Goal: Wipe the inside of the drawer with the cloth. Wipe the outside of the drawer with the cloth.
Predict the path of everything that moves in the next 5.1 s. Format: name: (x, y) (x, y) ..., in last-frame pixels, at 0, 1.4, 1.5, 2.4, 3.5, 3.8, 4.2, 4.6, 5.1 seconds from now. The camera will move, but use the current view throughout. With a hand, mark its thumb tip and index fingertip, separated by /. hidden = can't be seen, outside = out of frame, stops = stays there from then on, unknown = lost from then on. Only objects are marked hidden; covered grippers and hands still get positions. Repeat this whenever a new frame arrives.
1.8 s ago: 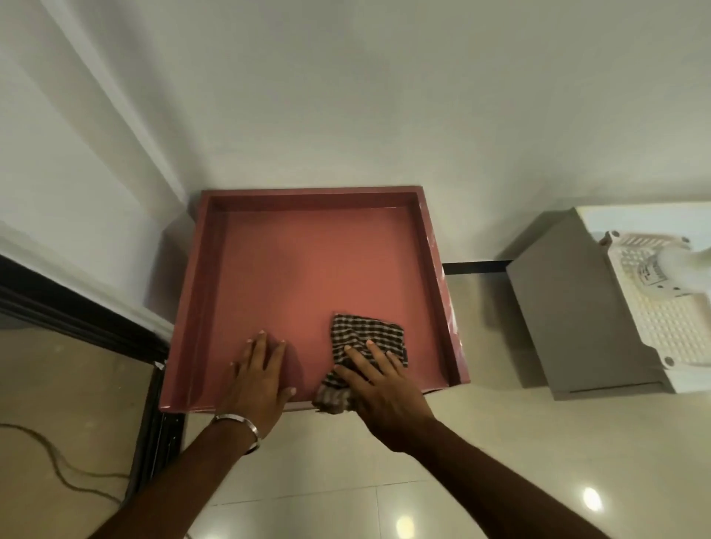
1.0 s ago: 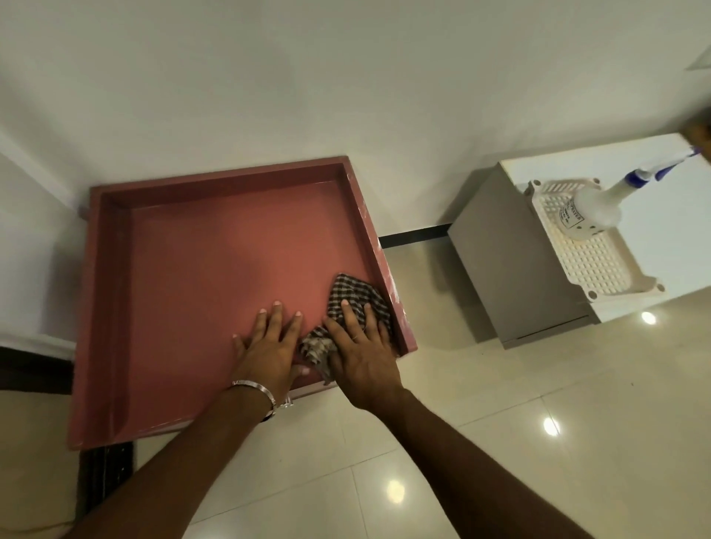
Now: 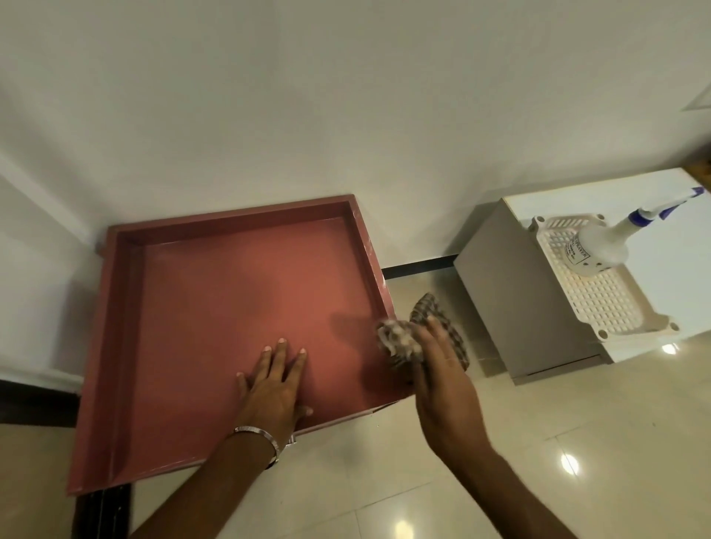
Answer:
black and beige checked cloth: (420, 336) (341, 232) (344, 242) (380, 349) (341, 384) (264, 397) (289, 388) (283, 377) (253, 413)
left hand: (308, 403)/(302, 344) (314, 431)/(304, 355) (312, 404)/(302, 341) (309, 404)/(302, 346) (190, 453)/(166, 406) (189, 458)/(167, 411) (192, 457)/(167, 412) (192, 451)/(168, 409) (189, 451)/(168, 411)
right hand: (410, 354)/(408, 323) (338, 245)/(351, 199) (347, 255)/(355, 209) (387, 374)/(392, 316) (336, 415)/(329, 369) (234, 438)/(230, 396) (262, 420)/(264, 382) (255, 404)/(255, 367) (231, 445)/(224, 410)

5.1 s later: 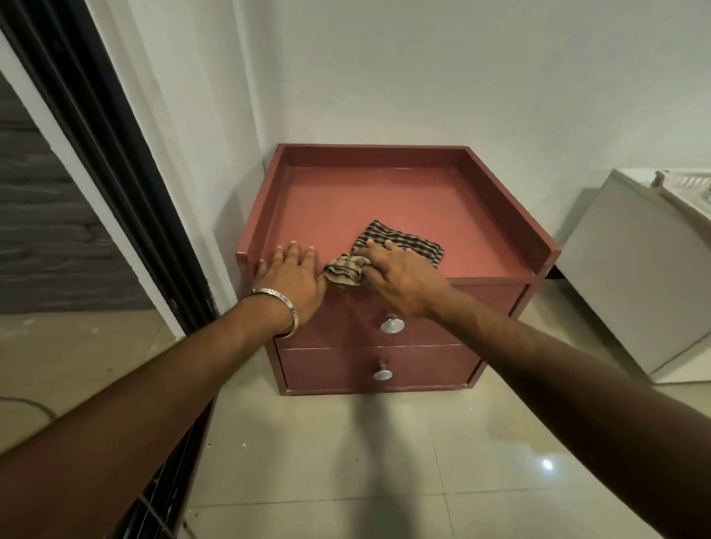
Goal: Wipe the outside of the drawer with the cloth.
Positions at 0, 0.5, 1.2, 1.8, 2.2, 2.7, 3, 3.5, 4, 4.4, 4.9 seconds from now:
black and beige checked cloth: (387, 247) (465, 258) (415, 312) (394, 330) (387, 323) (391, 324) (380, 332) (378, 331) (394, 343) (396, 383) (380, 370)
left hand: (323, 272)/(309, 243) (326, 278)/(311, 246) (356, 353)/(357, 309) (339, 363)/(336, 315) (344, 377)/(341, 333) (339, 373)/(336, 340) (336, 372)/(333, 339) (330, 368)/(321, 333) (322, 371)/(314, 340) stops
right hand: (364, 267)/(356, 249) (439, 270)/(438, 260) (414, 342)/(409, 317) (405, 324)/(405, 325) (403, 312)/(409, 320) (397, 356)/(381, 315) (393, 344)/(395, 311) (387, 313)/(401, 316) (410, 346)/(411, 331) (402, 375)/(399, 372) (384, 361)/(380, 358)

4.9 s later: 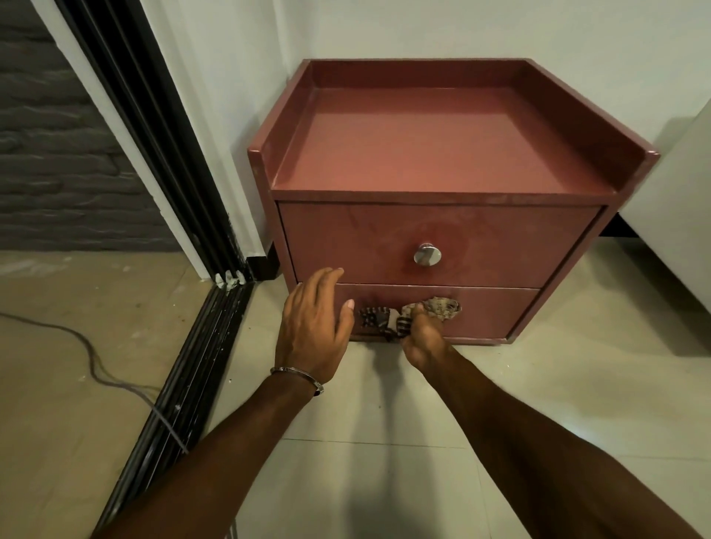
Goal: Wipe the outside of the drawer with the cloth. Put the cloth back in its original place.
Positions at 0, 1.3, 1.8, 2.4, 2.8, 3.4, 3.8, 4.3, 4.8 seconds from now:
black and beige checked cloth: (409, 316) (397, 317) (409, 320) (410, 313) (383, 317) (373, 303) (370, 226) outside hidden
left hand: (346, 299)/(338, 271) (343, 303)/(338, 275) (347, 306)/(342, 277) (347, 306)/(343, 276) (347, 286)/(353, 297) (355, 283)/(351, 276) (342, 202)/(341, 210) outside unknown
right hand: (414, 305)/(409, 304) (400, 316)/(399, 311) (410, 307)/(404, 307) (402, 311)/(394, 314) (383, 285)/(375, 293) (402, 295)/(388, 282) (409, 164)/(400, 194) outside unknown

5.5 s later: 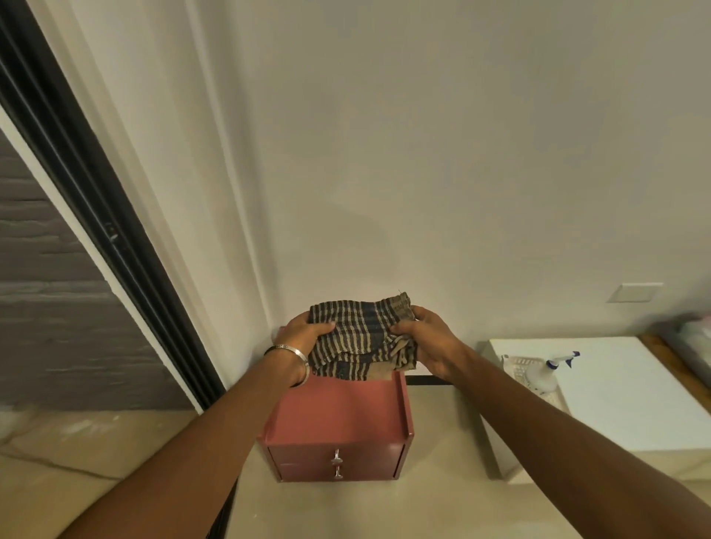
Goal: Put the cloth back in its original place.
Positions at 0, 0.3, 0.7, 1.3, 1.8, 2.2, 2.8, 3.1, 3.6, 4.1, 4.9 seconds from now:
black and beige checked cloth: (362, 337) (394, 314) (421, 291) (478, 282) (519, 313) (534, 370) (543, 399) (544, 409) stops
left hand: (338, 325)/(333, 318) (369, 306)/(365, 299) (396, 283)/(394, 276) (457, 277)/(453, 270) (498, 309)/(496, 300) (512, 361)/(508, 353) (520, 395)/(520, 385) (522, 403)/(522, 391) (518, 404)/(525, 394) (519, 403)/(518, 394) (521, 419)/(526, 416)
right hand: (393, 331)/(390, 317) (425, 307)/(421, 295) (449, 285)/(446, 277) (503, 279)/(502, 271) (547, 315)/(541, 306) (562, 373)/(554, 364) (565, 399)/(561, 390) (566, 410)/(563, 404) (565, 416)/(562, 408) (568, 410)/(566, 405) (553, 431)/(552, 424)

